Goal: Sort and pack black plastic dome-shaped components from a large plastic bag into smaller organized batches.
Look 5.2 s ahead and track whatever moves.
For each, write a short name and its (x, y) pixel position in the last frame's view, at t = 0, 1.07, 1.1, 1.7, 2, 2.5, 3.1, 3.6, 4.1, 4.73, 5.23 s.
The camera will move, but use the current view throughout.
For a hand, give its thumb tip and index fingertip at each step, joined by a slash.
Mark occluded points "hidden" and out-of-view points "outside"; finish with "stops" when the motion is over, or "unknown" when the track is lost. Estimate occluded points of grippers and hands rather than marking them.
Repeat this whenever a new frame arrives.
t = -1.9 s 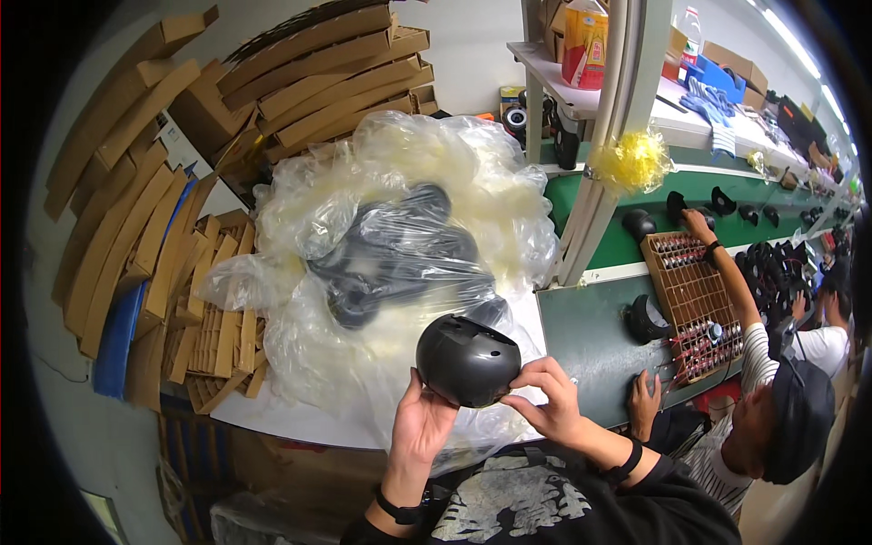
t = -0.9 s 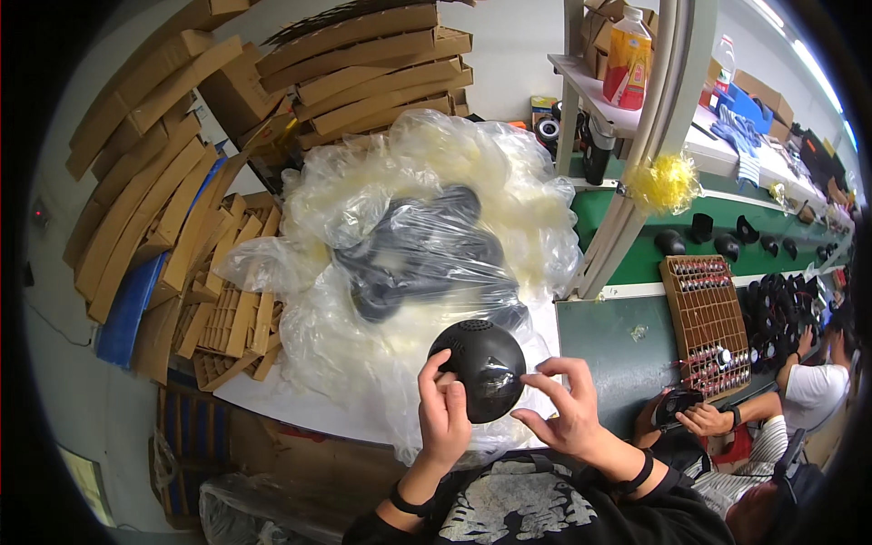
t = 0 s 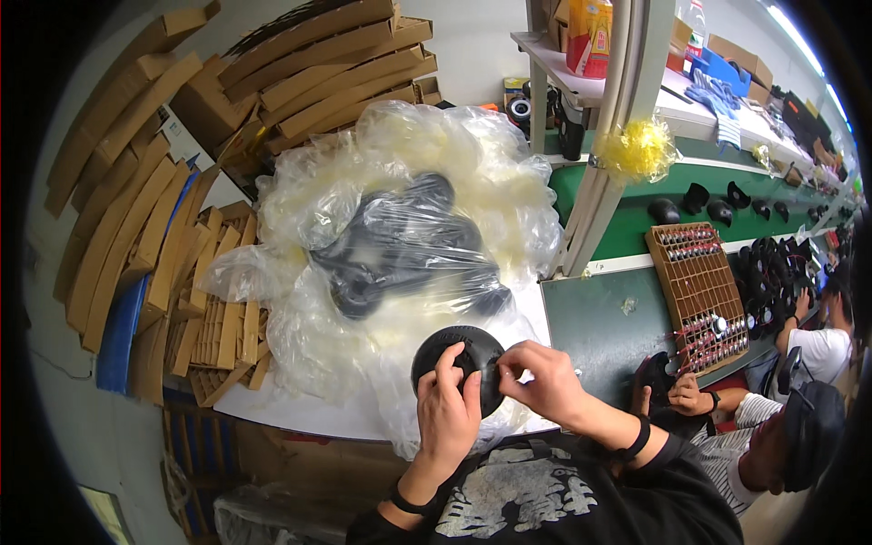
black plastic dome shell with grille: (459, 365) (528, 358) (516, 350) (483, 367) (510, 417) (586, 323) (603, 356) stops
plain black plastic dome shell: (456, 386) (523, 374) (510, 364) (456, 405) (505, 435) (523, 378) (440, 385) (311, 375) (437, 406) (605, 305) (617, 276)
left hand: (475, 375)/(458, 346) (488, 322)/(489, 315) (477, 317)/(479, 311) (451, 390)/(435, 357) (482, 367)/(503, 358) (454, 343)/(482, 367) (411, 338)/(423, 353) (290, 380)/(303, 356) (405, 367)/(418, 375) (497, 366)/(485, 350) (479, 319)/(470, 316)
right hand: (504, 374)/(506, 365) (534, 426)/(556, 421) (542, 438)/(566, 429) (589, 247)/(637, 184) (542, 463)/(493, 365) (621, 311)/(584, 301) (543, 368)/(547, 319) (679, 204)/(681, 211) (611, 224)/(667, 176) (599, 307)/(606, 286) (621, 221)/(625, 223)

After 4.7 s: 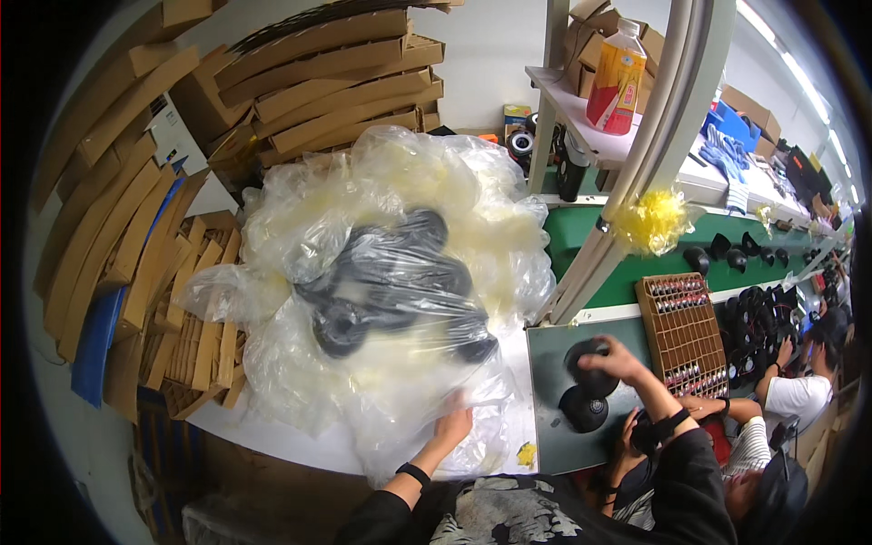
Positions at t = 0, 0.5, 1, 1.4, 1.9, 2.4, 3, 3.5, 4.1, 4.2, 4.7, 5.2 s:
plain black plastic dome shell: (591, 367) (608, 341) (623, 314) (634, 293) stops
black plastic dome shell with grille: (474, 343) (463, 354) (449, 410) (472, 429) (472, 435) (485, 407) (481, 409) (498, 408) (430, 419) (429, 433) (487, 466) (642, 314)
plain black plastic dome shell: (474, 349) (464, 360) (447, 417) (468, 441) (468, 449) (481, 419) (477, 422) (489, 433) (420, 445) (422, 458) (469, 489) (482, 481)
left hand: (474, 410)/(464, 393) (459, 363)/(450, 357) (459, 405)/(453, 392) (447, 439)/(440, 419) (438, 431)/(432, 411) (480, 392)/(461, 374) (450, 397)/(437, 369) (481, 423)/(463, 384) (418, 452)/(387, 409) (408, 460)/(384, 419) (425, 453)/(456, 425) (441, 441)/(453, 459)
right hand: (583, 363)/(591, 340) (611, 270)/(614, 272) (606, 312)/(607, 309) (509, 430)/(494, 391) (490, 464)/(520, 461) (484, 450)/(502, 453) (502, 446)/(518, 450) (533, 483)/(555, 488) (658, 235)/(668, 256) (636, 263)/(651, 281) (511, 491)/(481, 424) (650, 328)/(643, 300)

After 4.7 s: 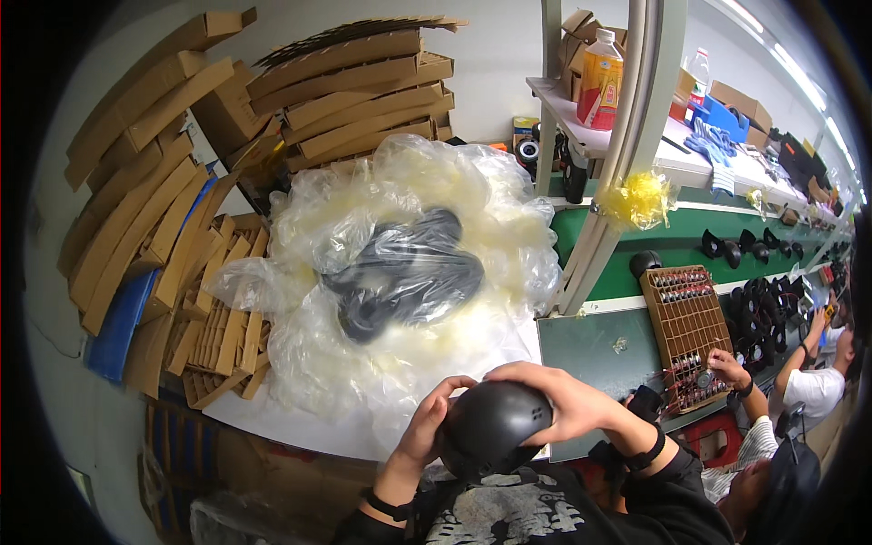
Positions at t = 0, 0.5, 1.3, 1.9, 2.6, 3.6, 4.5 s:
black plastic dome shell with grille: (500, 420) (641, 286) (598, 383) stops
plain black plastic dome shell: (484, 443) (497, 440) (431, 400) (441, 410) (612, 306) hidden (631, 252)
black plastic dome shell with grille: hidden hidden hidden hidden hidden (442, 354) (479, 403)
plain black plastic dome shell: hidden hidden hidden hidden hidden (444, 355) (482, 410)
large clear plastic bag: (406, 302) (406, 302) (406, 302) (406, 302) (412, 302) (405, 309) (426, 323)
left hand: (443, 400)/(472, 384) (458, 406)/(469, 426) (374, 372)/(392, 386) (409, 392)/(434, 389) (440, 358)/(428, 331) (458, 361)/(441, 347) (478, 409)/(467, 387)
right hand: (523, 444)/(494, 374) (648, 297)/(641, 274) (531, 390)/(534, 384) (616, 271)/(655, 241) (611, 295)/(613, 295) (609, 307)/(610, 302) (498, 409)/(520, 408)

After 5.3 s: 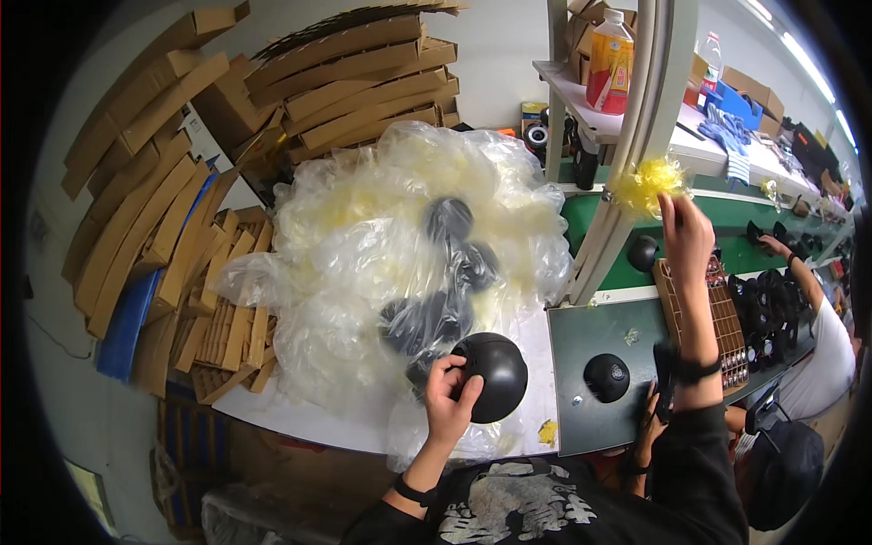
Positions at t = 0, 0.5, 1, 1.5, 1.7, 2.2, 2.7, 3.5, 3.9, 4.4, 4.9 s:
black plastic dome shell with grille: (485, 377) (504, 428) (550, 378) (529, 343) (521, 316) (497, 312) (364, 355) (522, 417) (603, 377) stops
plain black plastic dome shell: (493, 375) (515, 422) (582, 338) (628, 279) (628, 276) (628, 265) (627, 240) stops
black plastic dome shell with grille: (428, 373) (428, 373) (428, 373) (428, 373) (428, 373) (428, 373) (428, 373) (428, 373) (428, 373) (426, 388) (429, 397)
plain black plastic dome shell: (431, 371) (431, 371) (431, 371) (431, 371) (431, 371) (431, 371) (431, 371) (431, 371) (431, 371) (428, 385) (432, 397)
left hand: (478, 377)/(461, 361) (480, 389)/(493, 377) (496, 376)/(496, 401) (469, 348)/(467, 375) (464, 337)/(465, 362) (453, 323)/(452, 348) (339, 363)/(363, 344) (494, 413)/(497, 411) (474, 413)/(468, 388) (446, 384)/(446, 379) (403, 382)/(403, 377)
right hand: (656, 206)/(671, 224) (541, 448)/(503, 382) (597, 328)/(580, 327) (631, 264)/(637, 266) (621, 256)/(627, 256) (569, 334)/(565, 319) (661, 226)/(663, 230) (530, 447)/(543, 403) (609, 376)/(631, 371) (483, 427)/(475, 413) (444, 407)/(438, 401)

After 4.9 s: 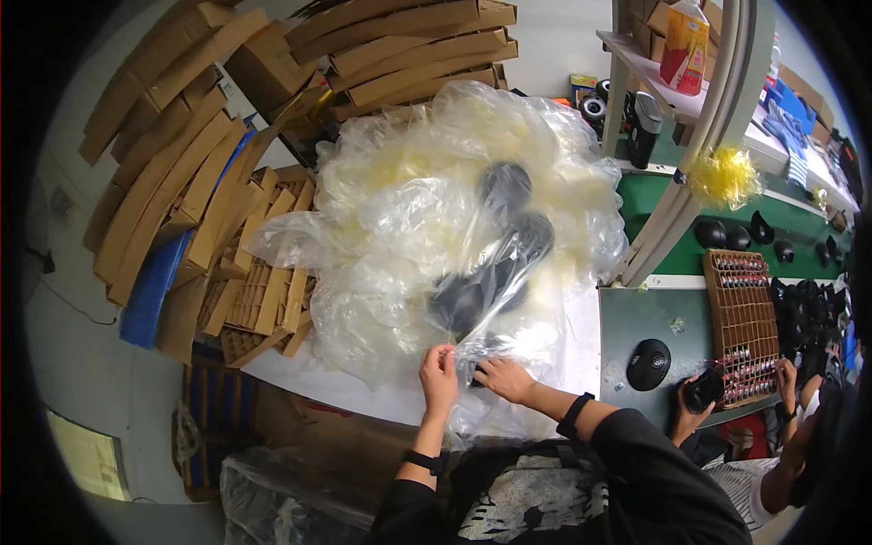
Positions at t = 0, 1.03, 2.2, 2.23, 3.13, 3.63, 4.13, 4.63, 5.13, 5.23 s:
black plastic dome shell with grille: (473, 371) (533, 401) (553, 364) (553, 363) (546, 402) (573, 411) (567, 399) (539, 351) (543, 360) (536, 369)
plain black plastic dome shell: (476, 371) (540, 398) (552, 373) (552, 372) (562, 385) (627, 332) (676, 283) (665, 324) (677, 299) (680, 292)
left hand: (450, 353)/(450, 349) (501, 389)/(518, 372) (538, 349)/(532, 333) (539, 350)/(534, 334) (531, 383)/(534, 366) (536, 374)/(552, 390) (544, 358)/(536, 378) (504, 309)/(506, 328) (518, 304)/(512, 325) (510, 310)/(504, 332)
right hand: (488, 382)/(482, 375) (544, 375)/(551, 387) (574, 383)/(586, 360) (569, 387)/(578, 367) (614, 390)/(614, 318) (655, 325)/(626, 314) (701, 274)/(688, 272) (703, 274)/(698, 265) (616, 329)/(610, 296) (607, 338)/(606, 329)

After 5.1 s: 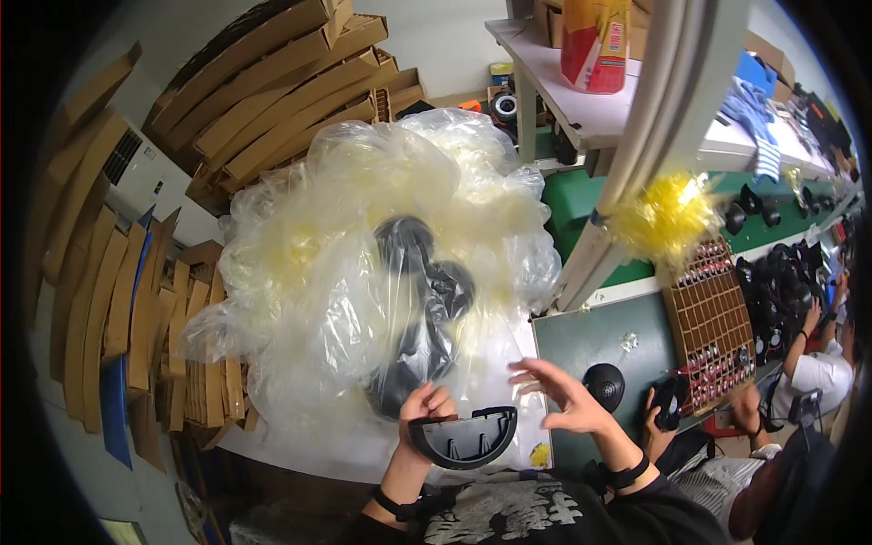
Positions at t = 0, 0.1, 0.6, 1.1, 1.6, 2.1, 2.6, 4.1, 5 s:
black plastic dome shell with grille: (463, 437) (459, 445) (398, 441) (461, 468) (583, 403) stops
plain black plastic dome shell: (624, 320) (625, 317) (638, 286) stops
black plastic two-piece sphere: hidden hidden hidden (424, 359) (424, 359) (424, 359) (430, 361) (424, 480) (469, 447)
large clear plastic bag: (409, 334) (409, 334) (409, 334) (409, 334) (423, 333) (413, 343) (418, 341) (417, 343) (399, 396)
left hand: (427, 382)/(423, 407) (421, 389)/(417, 413) (363, 420)/(373, 426) (434, 431)/(452, 432) (459, 437)/(455, 414) (453, 389)/(448, 368) (451, 379)/(445, 358) (422, 478)/(415, 474) (470, 483)/(445, 455)
right hand: (533, 409)/(526, 367) (527, 413)/(524, 404) (673, 193)/(704, 171) (479, 505)/(457, 463) (576, 419)/(606, 395) (513, 437)/(510, 425) (479, 431)/(473, 419) (519, 392)/(515, 386) (469, 465)/(524, 405)

